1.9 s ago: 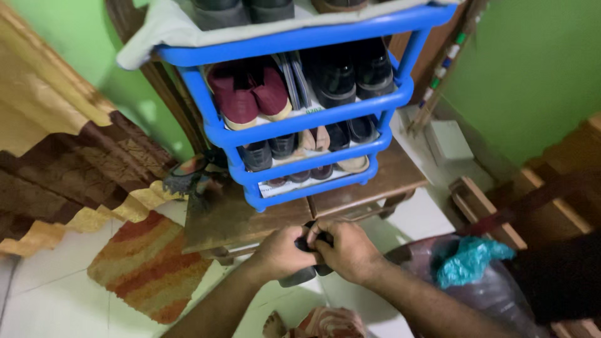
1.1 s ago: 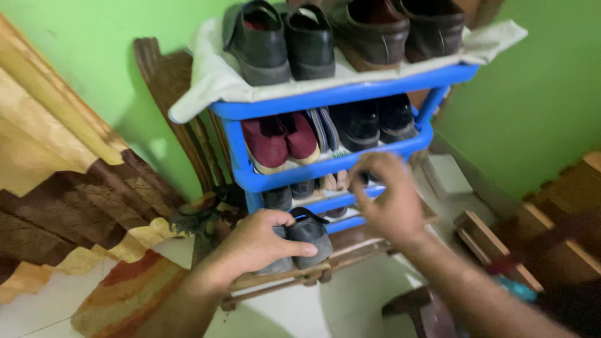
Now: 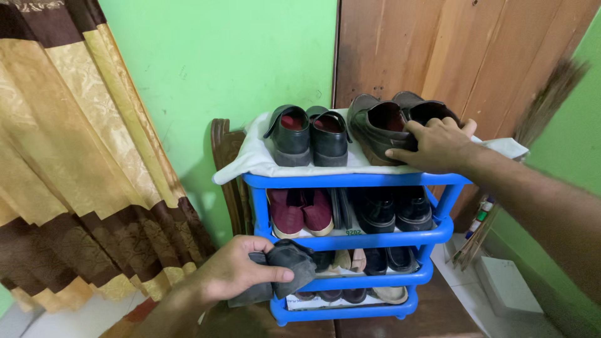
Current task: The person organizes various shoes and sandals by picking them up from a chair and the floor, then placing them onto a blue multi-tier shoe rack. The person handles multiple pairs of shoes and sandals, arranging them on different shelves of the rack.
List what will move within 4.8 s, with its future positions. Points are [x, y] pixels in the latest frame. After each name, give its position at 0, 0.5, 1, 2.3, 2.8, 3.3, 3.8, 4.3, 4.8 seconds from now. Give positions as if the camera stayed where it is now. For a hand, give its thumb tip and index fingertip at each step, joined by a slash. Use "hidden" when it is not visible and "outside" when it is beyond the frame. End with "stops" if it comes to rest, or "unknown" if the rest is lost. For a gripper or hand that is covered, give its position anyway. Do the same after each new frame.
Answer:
small black strap shoe: [251, 292] [251, 298] [250, 297] [256, 302] [262, 302] [262, 302] [250, 304] [227, 314] [223, 312]
small black strap shoe: [292, 266] [292, 270] [290, 269] [296, 275] [301, 275] [301, 275] [289, 273] [264, 279] [260, 276]
pair of brown leather loafers: [399, 127] [406, 120] [427, 117] [428, 124] [429, 121] [427, 121] [440, 123] stops
pair of black shoes with red insoles: [309, 135] [309, 135] [309, 135] [309, 135] [309, 135] [309, 135] [319, 132] [324, 130] [330, 126]
left hand: [288, 276]/[281, 271] [289, 280]/[282, 274] [287, 279]/[281, 272] [292, 283]/[287, 276] [299, 285]/[293, 278] [299, 286]/[293, 278] [287, 287]/[279, 280] [264, 294]/[256, 287] [260, 290]/[251, 284]
right hand: [391, 157]/[410, 136] [406, 143]/[419, 121] [425, 144]/[439, 122] [459, 146]/[479, 104] [462, 140]/[488, 117] [457, 139]/[495, 101] [340, 153]/[340, 124] [317, 154]/[325, 130] [324, 147]/[332, 124]

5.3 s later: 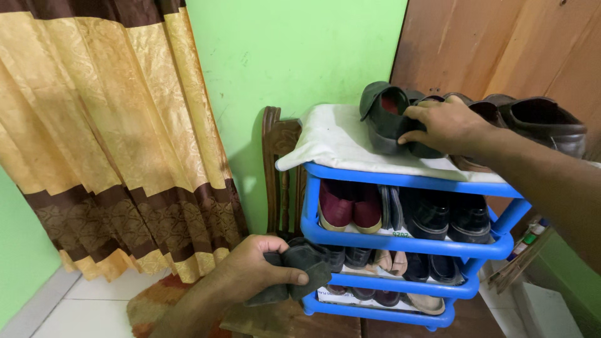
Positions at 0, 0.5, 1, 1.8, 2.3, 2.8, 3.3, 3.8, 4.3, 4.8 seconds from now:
small black strap shoe: [268, 294] [267, 294] [270, 293] [223, 178] [297, 88] [316, 111] [316, 115] [305, 117] [330, 110] [324, 116]
small black strap shoe: [307, 266] [308, 266] [311, 265] [267, 198] [338, 116] [349, 121] [344, 129] [344, 129] [357, 127] [355, 136]
pair of black shoes with red insoles: [402, 119] [402, 130] [403, 133] [418, 129] stops
left hand: [305, 280]/[295, 273] [305, 280]/[296, 271] [309, 280]/[298, 271] [281, 228]/[265, 207] [334, 159]/[325, 125] [344, 149]/[340, 122] [334, 141]/[328, 100] [323, 122]/[307, 117] [342, 134]/[330, 120] [337, 127]/[324, 123]
right hand: [401, 142]/[407, 114] [400, 148]/[416, 127] [392, 140]/[397, 130] [412, 189]/[419, 172] [424, 217]/[430, 201] [455, 222]/[463, 208] [477, 218]/[487, 207] [475, 212]/[485, 204] [355, 148]/[361, 126] [354, 155]/[360, 134]

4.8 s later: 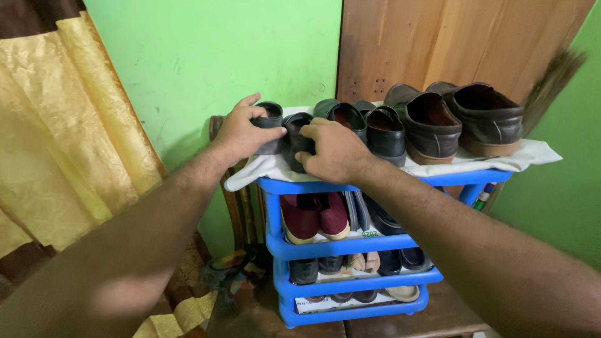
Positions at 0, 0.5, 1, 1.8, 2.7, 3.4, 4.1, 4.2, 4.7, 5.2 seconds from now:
small black strap shoe: [269, 122] [262, 108] [274, 101] [275, 116] [247, 106] [237, 115] [250, 128] stops
small black strap shoe: [299, 139] [299, 137] [295, 139] [298, 136] [287, 132] [284, 135] stops
pair of brown leather loafers: [454, 120] [454, 120] [454, 120] [454, 120] [444, 114] [441, 114] [457, 116] [456, 116] [453, 118] [447, 118]
pair of black shoes with red insoles: [362, 128] [362, 128] [362, 128] [362, 128] [362, 128] [362, 128] [362, 128] [362, 128] [362, 128] [339, 131]
left hand: [283, 132]/[270, 128] [260, 107]/[250, 104] [265, 100]/[259, 95] [291, 137]/[275, 121] [291, 158]/[284, 142] [293, 152]/[282, 140] [248, 109]/[250, 119] [246, 111]/[250, 116] [249, 114]/[252, 122] [254, 111]/[259, 123]
right hand: [300, 159]/[305, 136] [301, 159]/[308, 140] [301, 157]/[305, 141] [298, 155]/[302, 136] [431, 154]/[441, 123] [439, 148]/[457, 118] [514, 87]/[489, 106] [510, 92]/[488, 104] [507, 86]/[481, 107] [344, 140]/[352, 122]

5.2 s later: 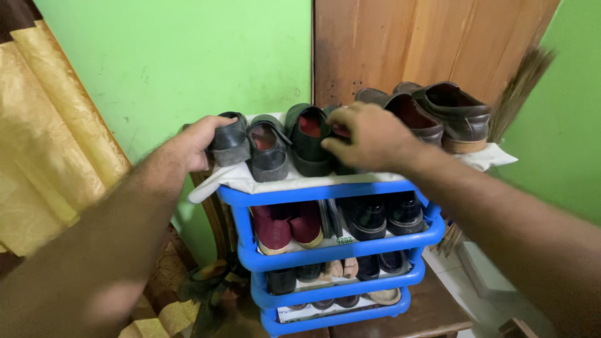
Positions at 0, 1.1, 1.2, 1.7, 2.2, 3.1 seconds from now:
small black strap shoe: [230, 139] [236, 140] [237, 139] [233, 138] [237, 138] [215, 145]
small black strap shoe: [267, 147] [267, 147] [267, 149] [269, 144] [272, 145] [253, 153]
pair of black shoes with red insoles: [324, 140] [335, 135] stops
left hand: [234, 120]/[240, 132] [233, 125]/[235, 134] [234, 125]/[237, 134] [232, 126]/[235, 138] [237, 107]/[242, 121] [231, 322]/[239, 328]
right hand: [329, 147]/[335, 128] [291, 163]/[291, 132] [276, 173]/[271, 141] [271, 165]/[277, 140] [283, 166]/[285, 150] [426, 283]/[414, 302]

